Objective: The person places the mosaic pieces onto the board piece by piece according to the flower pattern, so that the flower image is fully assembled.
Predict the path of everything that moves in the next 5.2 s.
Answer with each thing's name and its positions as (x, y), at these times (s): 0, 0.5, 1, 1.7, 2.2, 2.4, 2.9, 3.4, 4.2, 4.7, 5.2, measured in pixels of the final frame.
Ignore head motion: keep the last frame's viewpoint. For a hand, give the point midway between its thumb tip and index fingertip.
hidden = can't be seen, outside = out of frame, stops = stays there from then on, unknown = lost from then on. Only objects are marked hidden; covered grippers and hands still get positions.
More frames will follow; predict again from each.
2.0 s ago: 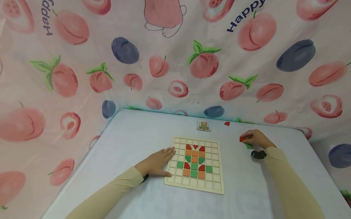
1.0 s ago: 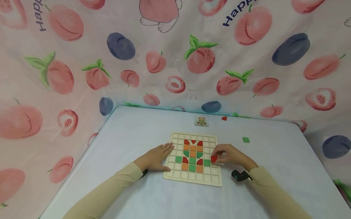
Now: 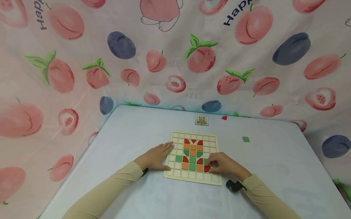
red quarter-circle mosaic piece: (224, 118) (224, 118) (224, 118) (224, 118) (224, 118) (224, 118) (223, 120) (224, 126) (225, 128) (225, 130) (224, 131)
right hand: (207, 170) (207, 170) (214, 154) (228, 120) (227, 118) (226, 118) (225, 119) (225, 124) (225, 130) stops

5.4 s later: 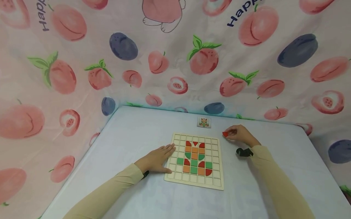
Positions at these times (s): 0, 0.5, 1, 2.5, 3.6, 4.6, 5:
red quarter-circle mosaic piece: (225, 134) (219, 137) (203, 147) (180, 168) stops
right hand: (227, 135) (219, 138) (203, 148) (181, 169) (210, 152) (250, 137) (251, 141)

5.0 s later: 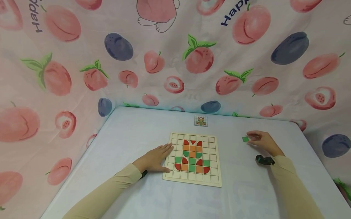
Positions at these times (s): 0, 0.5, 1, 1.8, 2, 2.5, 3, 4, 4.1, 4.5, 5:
green square mosaic piece: (246, 139) (246, 140) (246, 140) (226, 147) (218, 149) (202, 162) (194, 173) (192, 176) stops
right hand: (247, 138) (247, 140) (247, 142) (227, 148) (219, 151) (203, 163) (195, 173) (193, 177) (193, 177) (193, 177) (196, 171)

